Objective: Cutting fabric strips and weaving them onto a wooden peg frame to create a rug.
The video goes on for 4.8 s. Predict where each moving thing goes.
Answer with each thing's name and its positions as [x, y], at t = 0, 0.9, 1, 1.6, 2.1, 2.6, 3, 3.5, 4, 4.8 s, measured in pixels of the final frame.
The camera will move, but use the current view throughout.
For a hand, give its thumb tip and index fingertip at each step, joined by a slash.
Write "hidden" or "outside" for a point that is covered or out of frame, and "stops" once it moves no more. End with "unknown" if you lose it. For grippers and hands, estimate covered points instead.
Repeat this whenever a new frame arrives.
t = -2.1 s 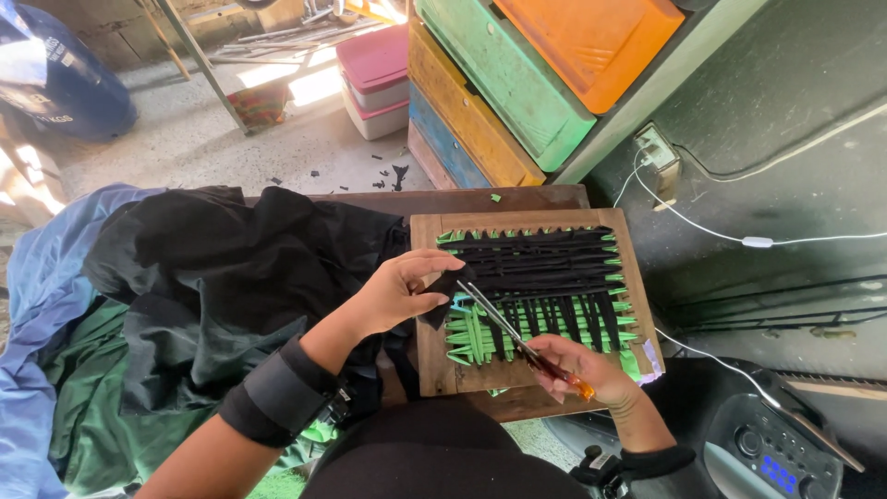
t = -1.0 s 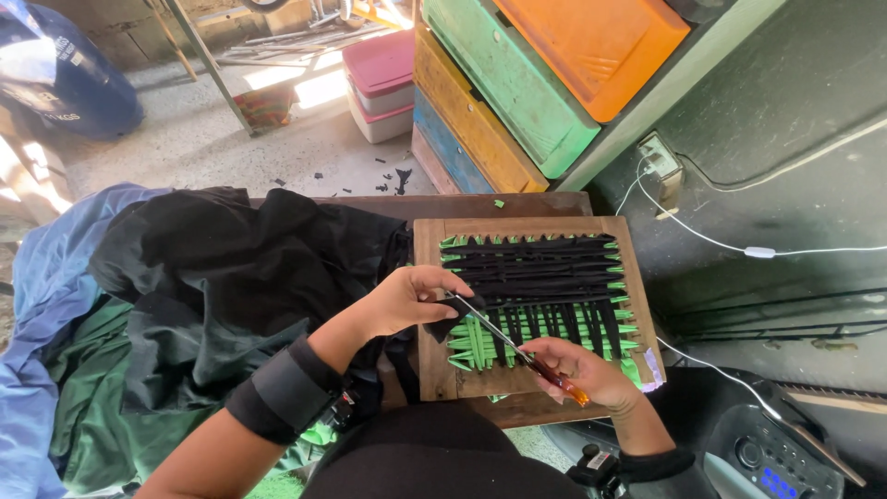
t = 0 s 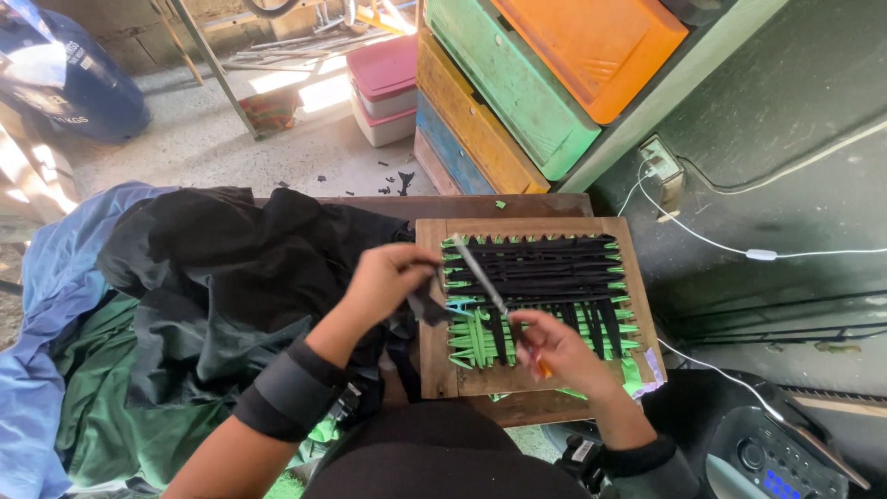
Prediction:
orange-handled scissors: [504, 310] [525, 293] stops
black fabric strip: [425, 295] [472, 291] [473, 288] [466, 283] [471, 294] [457, 297] [465, 291] [466, 275] [477, 282] [479, 304]
left hand: [433, 282]/[442, 271] [478, 287]/[490, 263] [478, 279]/[489, 257] [447, 250]/[448, 241] [458, 318]/[462, 293] [447, 301]/[451, 296] [460, 287]/[463, 280] [457, 274]/[452, 266] [474, 281]/[466, 253] [466, 315]/[465, 304]
right hand: [521, 352]/[508, 320] [477, 301]/[460, 270] [475, 295]/[461, 284] [469, 299]/[464, 307] [479, 309]/[478, 321] [474, 297]/[468, 307] [465, 299]/[462, 310] [476, 280]/[476, 267] [477, 292]/[467, 287] [489, 279]/[483, 285]

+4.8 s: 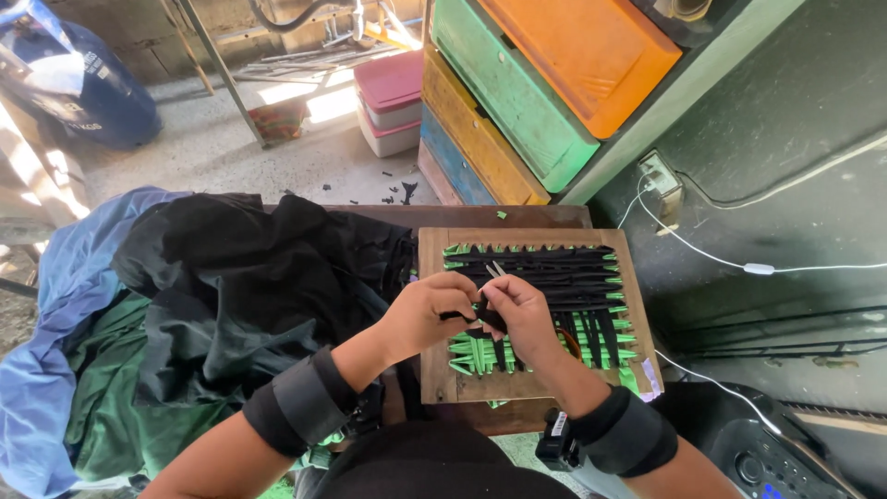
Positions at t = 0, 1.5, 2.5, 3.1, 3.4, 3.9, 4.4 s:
black fabric strip: [481, 313] [463, 313] [461, 317] [484, 305] [487, 317] [474, 309] [487, 310]
left hand: [468, 324]/[467, 313] [469, 298]/[456, 296] [458, 312]/[450, 300] [478, 332]/[482, 323] [486, 340]/[489, 328] [464, 293]/[457, 292] [480, 341]/[478, 330]
right hand: [490, 289]/[484, 295] [463, 328]/[470, 322] [480, 329]/[480, 328] [505, 318]/[492, 313] [495, 323]/[486, 316] [492, 331]/[494, 338] [505, 317]/[493, 307]

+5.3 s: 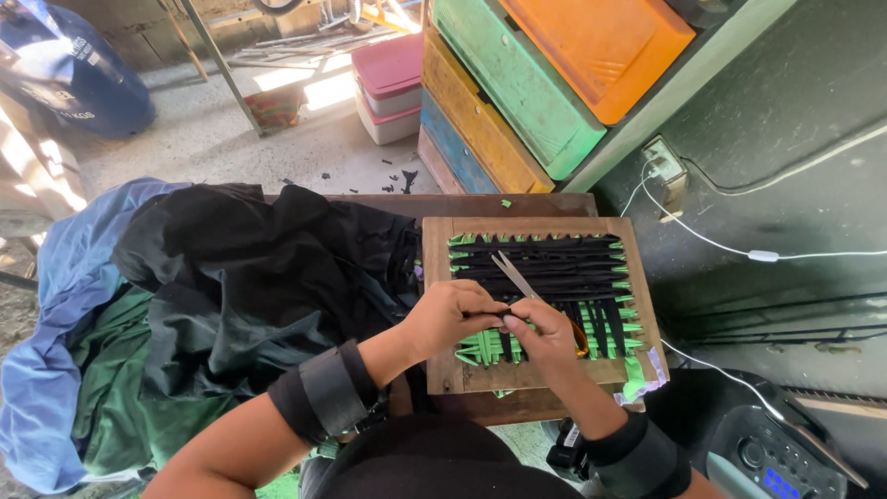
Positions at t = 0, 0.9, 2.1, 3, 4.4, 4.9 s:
black fabric strip: [502, 316] [496, 303] [503, 306] [490, 310] [463, 381] [471, 364]
left hand: [498, 326]/[504, 307] [490, 310]/[487, 303] [490, 311]/[493, 301] [486, 310]/[486, 302] [459, 408]/[440, 404] [458, 392]/[440, 377]
right hand: [507, 322]/[504, 322] [506, 296]/[511, 313] [507, 313]/[509, 304] [502, 309]/[497, 304] [464, 411]/[482, 404] [485, 378]/[490, 366]

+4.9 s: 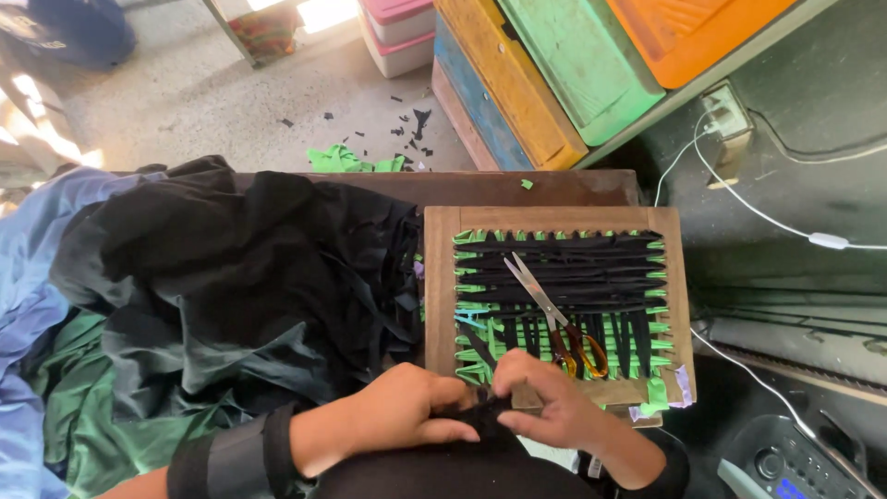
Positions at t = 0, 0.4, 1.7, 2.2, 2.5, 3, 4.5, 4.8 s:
orange-handled scissors: [549, 308] [549, 308] [549, 308] [559, 301] [555, 321] [528, 384] [480, 375] [500, 349]
black fabric strip: [484, 402] [479, 390] [491, 380] [445, 341] [442, 343] [457, 354] [426, 363] [437, 345]
left hand: [467, 435]/[448, 412] [456, 411]/[467, 402] [470, 389]/[473, 379] [428, 353]/[443, 345] [424, 347]/[436, 348] [443, 351]/[460, 352] [414, 360]/[427, 366] [416, 346]/[424, 354]
right hand: [499, 423]/[506, 406] [488, 405]/[488, 383] [506, 392]/[509, 372] [571, 351]/[583, 325] [589, 367]/[582, 338] [548, 457]/[539, 377] [523, 416]/[494, 373] [516, 415]/[507, 361]

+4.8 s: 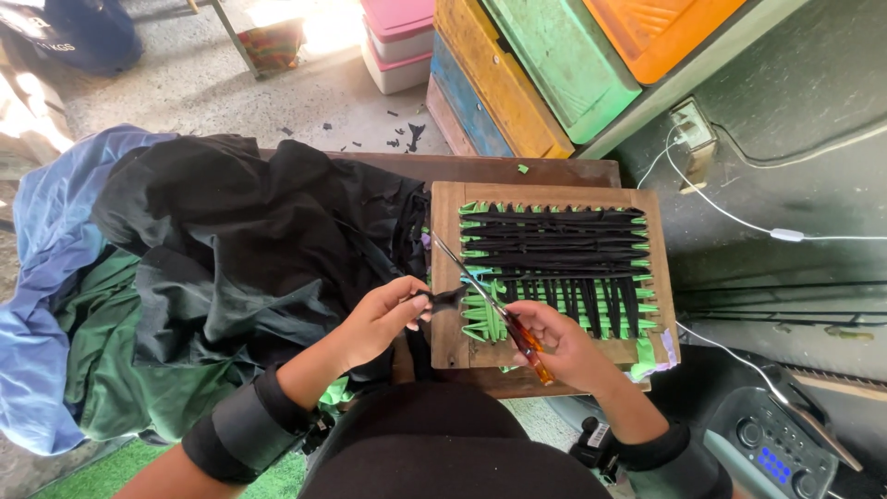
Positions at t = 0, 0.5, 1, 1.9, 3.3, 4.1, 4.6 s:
orange-handled scissors: [496, 306] [509, 331] [509, 319] [520, 345] [518, 344] [512, 324] [518, 337]
left hand: [422, 297]/[428, 307] [440, 293]/[439, 307] [442, 294]/[449, 290] [443, 302]/[462, 271] [445, 277]/[451, 283] [445, 259]/[456, 261] [447, 259]/[459, 261]
right hand: [512, 362]/[503, 315] [524, 384]/[517, 327] [527, 367]/[532, 317] [539, 377]/[520, 345] [549, 382]/[524, 352] [529, 376]/[526, 326] [535, 382]/[523, 338]

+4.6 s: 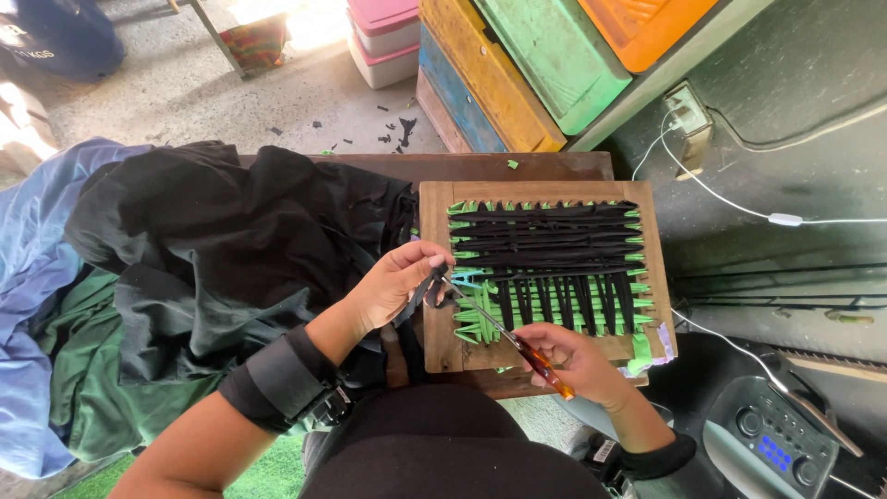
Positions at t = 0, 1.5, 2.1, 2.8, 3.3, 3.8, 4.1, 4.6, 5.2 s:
orange-handled scissors: [509, 335] [481, 312] [471, 314] [494, 353] [446, 358] [411, 276] [397, 280] stops
black fabric strip: [430, 287] [436, 279] [441, 298] [421, 330] [425, 320] [418, 373] [423, 385] [423, 343] [552, 360]
left hand: [434, 260]/[447, 261] [433, 255]/[444, 259] [433, 275]/[443, 272] [408, 347]/[406, 334] [429, 333]/[411, 336] [390, 425]/[409, 386] [394, 418]/[415, 390] [295, 327]/[325, 290] [407, 357]/[414, 336]
right hand: [527, 380]/[514, 336] [501, 353]/[485, 322] [492, 358]/[480, 323] [529, 383]/[517, 356] [469, 378]/[479, 375] [430, 341]/[420, 310] [448, 343]/[424, 319] [532, 322]/[521, 328] [566, 312]/[562, 307]

